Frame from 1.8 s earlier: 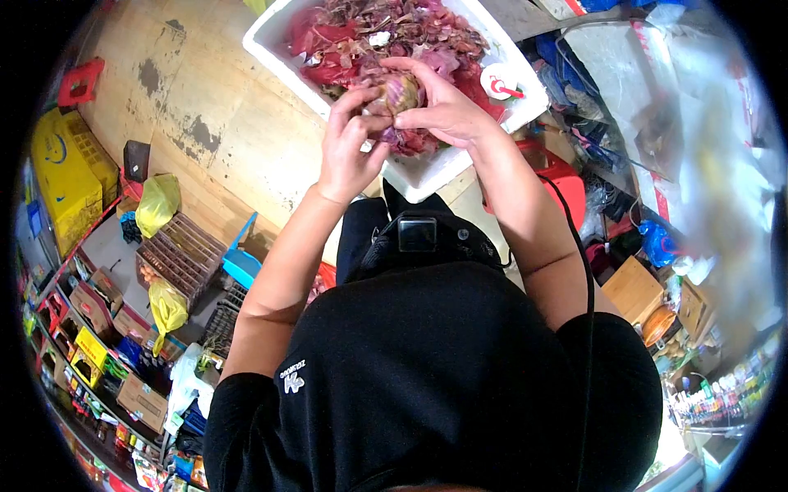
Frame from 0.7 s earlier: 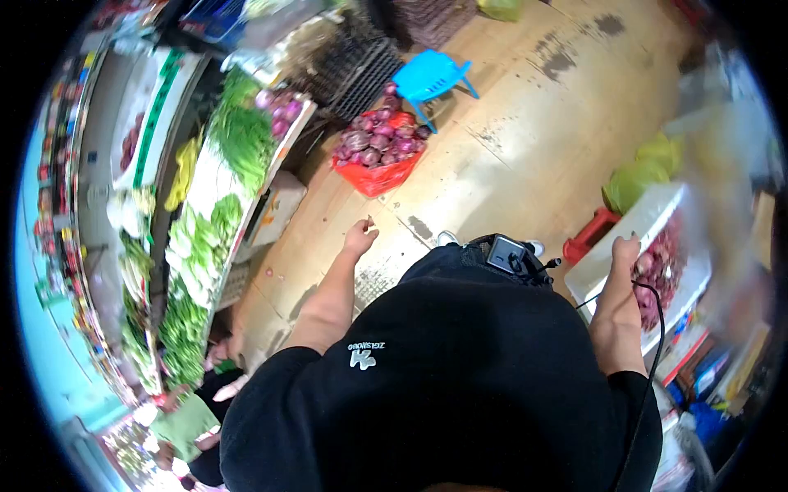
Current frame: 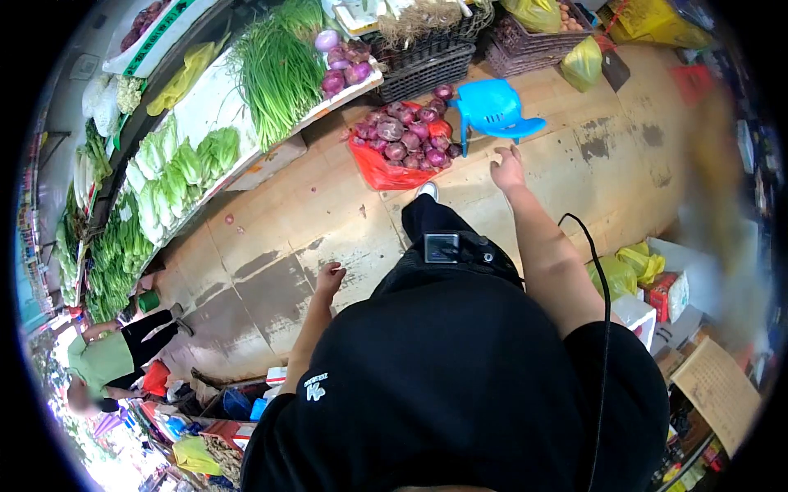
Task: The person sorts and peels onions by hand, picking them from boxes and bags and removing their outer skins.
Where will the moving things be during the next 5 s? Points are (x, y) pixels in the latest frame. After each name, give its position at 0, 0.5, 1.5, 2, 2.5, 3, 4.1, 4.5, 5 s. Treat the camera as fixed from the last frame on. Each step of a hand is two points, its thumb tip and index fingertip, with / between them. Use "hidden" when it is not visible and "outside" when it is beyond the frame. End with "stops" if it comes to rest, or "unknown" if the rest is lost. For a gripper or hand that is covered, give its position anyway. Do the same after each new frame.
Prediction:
dark red onion with dry skin: (356, 52) (356, 52) (358, 54) (343, 44) (487, 137) (628, 361) hidden hidden hidden
left hand: (344, 270)/(339, 264) (305, 233)/(302, 230) (236, 181)/(238, 184) (243, 169)/(245, 168) (285, 185)/(285, 182) (396, 179)/(395, 173) (265, 228)/(265, 228) (243, 242)/(244, 244) (275, 244)/(274, 243)
right hand: (493, 163)/(496, 149) (378, 76)/(384, 72) (344, 53)/(363, 39) (349, 24)/(334, 31) (505, 135)/(489, 124) (625, 365)/(619, 363) (380, 82)/(384, 71) (333, 81)/(325, 67) (329, 81)/(318, 68)

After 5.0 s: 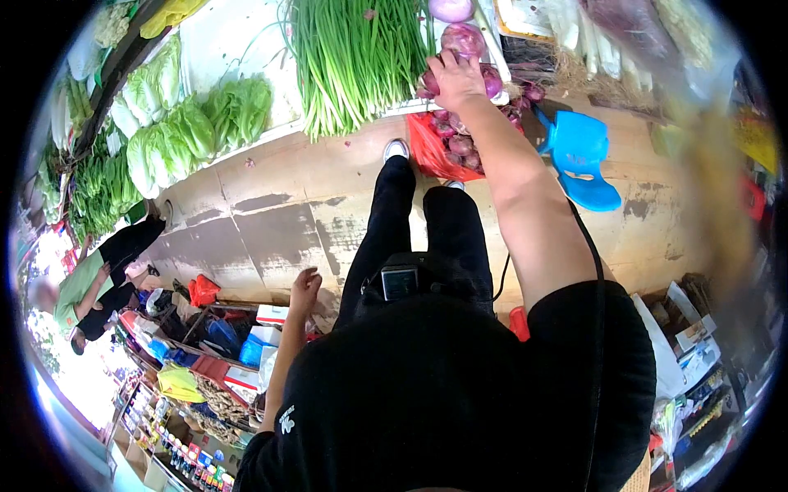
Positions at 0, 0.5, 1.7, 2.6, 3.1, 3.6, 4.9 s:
magenta-red onion: (437, 81) (451, 133) (394, 245) (457, 231) (529, 192) (516, 156) (565, 288)
left hand: (320, 278)/(316, 270) (406, 226)/(370, 161) (348, 363)/(337, 221) (471, 344)/(430, 203) (546, 300)/(541, 150) (513, 243)/(526, 125) (536, 238)/(538, 212)
right hand: (444, 90)/(433, 60) (473, 189)/(468, 98) (439, 352)/(432, 263) (506, 314)/(504, 201) (579, 273)/(586, 171) (547, 235)/(563, 140) (578, 311)/(574, 295)

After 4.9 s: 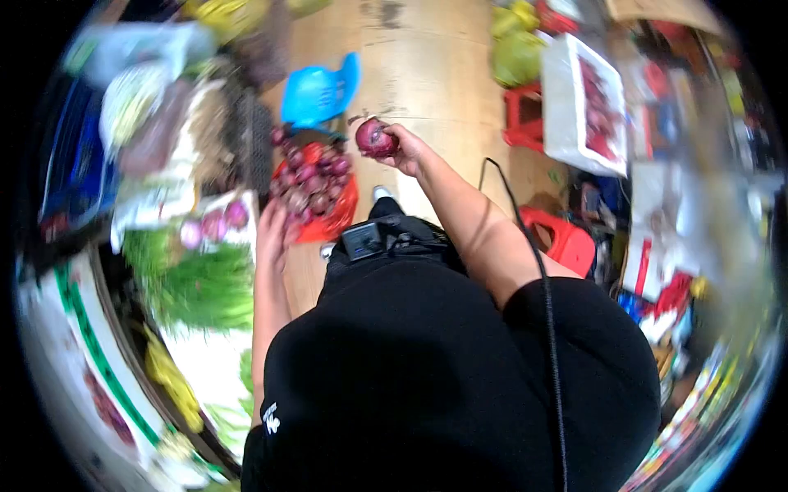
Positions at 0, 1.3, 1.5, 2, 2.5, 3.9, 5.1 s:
bright purple onion: (235, 215) (235, 215) (235, 215) (232, 220) (230, 220) (250, 343) (211, 424)
pink-purple partly peeled onion: (214, 225) (214, 225) (214, 225) (214, 225) (214, 225) (211, 227) (114, 394)
left hand: (284, 208)/(280, 198) (307, 310)/(304, 310) (315, 338)/(312, 337) (281, 352)/(282, 350) (281, 358)/(282, 355) (229, 350)/(235, 336) (209, 445)/(202, 422)
right hand: (386, 127)/(375, 131) (303, 162)/(301, 161) (260, 209)/(256, 206) (235, 235)/(223, 211) (231, 235)/(220, 210) (213, 251)/(202, 222) (109, 411)/(109, 404)

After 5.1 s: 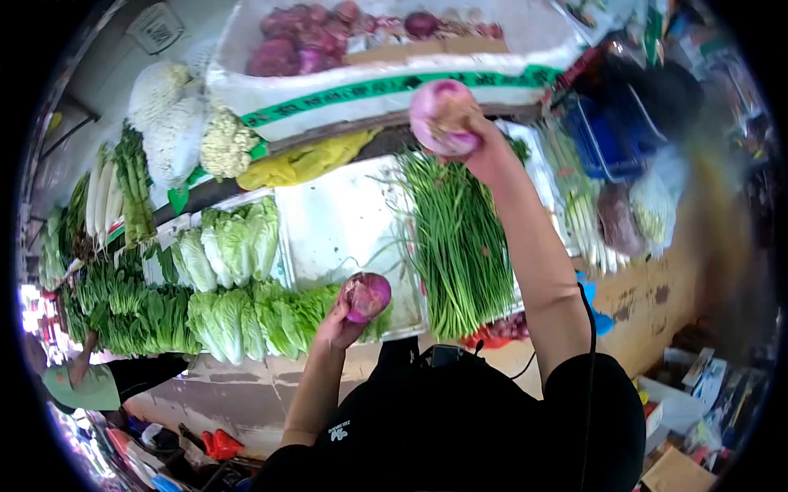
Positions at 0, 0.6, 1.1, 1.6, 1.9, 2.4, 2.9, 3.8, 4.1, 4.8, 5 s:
bright purple onion: (366, 296) (288, 314) (283, 287) (226, 46) (251, 22) (246, 37) stops
pink-purple partly peeled onion: (445, 117) (260, 9) (263, 23) (267, 19) (267, 19) (267, 19) (267, 19) (267, 19) (267, 19) hidden hidden
pale lilac peeled onion: (522, 236) (522, 236) (522, 236) (522, 236) (522, 236) (521, 235) (520, 235) (517, 206) (444, 80) outside (239, 6)
left hand: (340, 302)/(358, 275) (267, 323)/(276, 303) (261, 292)/(271, 275) (242, 48)/(216, 32) (269, 21)/(236, 16) (253, 52)/(223, 35) (249, 76)/(240, 36) (248, 80)/(240, 44) (248, 91)/(233, 38) (249, 89)/(226, 41) (246, 90)/(226, 42)
right hand: (470, 113)/(445, 99) (247, 29)/outside (260, 23)/outside (384, 48)/(389, 34) (385, 43)/(397, 37) (388, 48)/(390, 37) (521, 238)/(529, 224) (511, 205)/(531, 198) (427, 96)/(468, 61) (227, 6)/outside (232, 20)/outside

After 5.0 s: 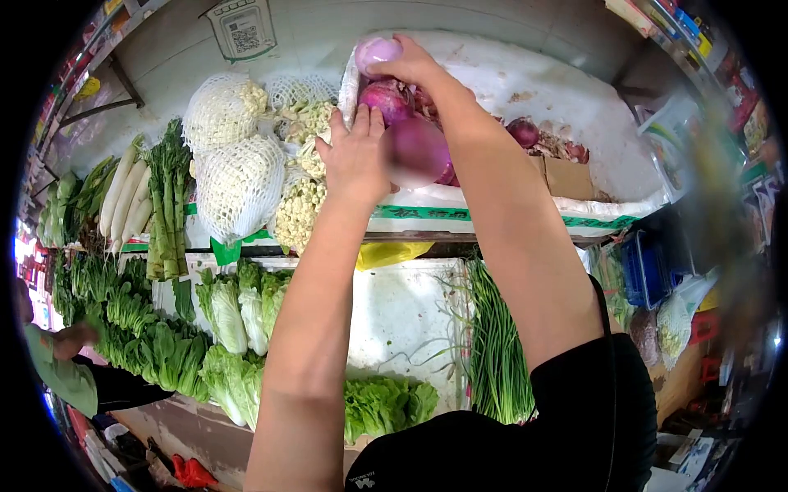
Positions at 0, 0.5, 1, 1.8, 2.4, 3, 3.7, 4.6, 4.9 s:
left hand: (385, 186)/(374, 109) (392, 168)/(372, 108) (388, 185)/(395, 135) (490, 454)/(497, 441) (523, 456)/(527, 449) (546, 455)/(545, 449) (524, 408)/(515, 397) (528, 399)/(512, 388) (526, 397)/(514, 388)
right hand: (369, 73)/(396, 34) (410, 66)/(436, 44) (636, 334)/(635, 301) outside/(609, 487) (598, 446)/(599, 440) (586, 446)/(585, 441) (536, 416)/(534, 414) (513, 417)/(515, 406) (518, 419)/(521, 408)

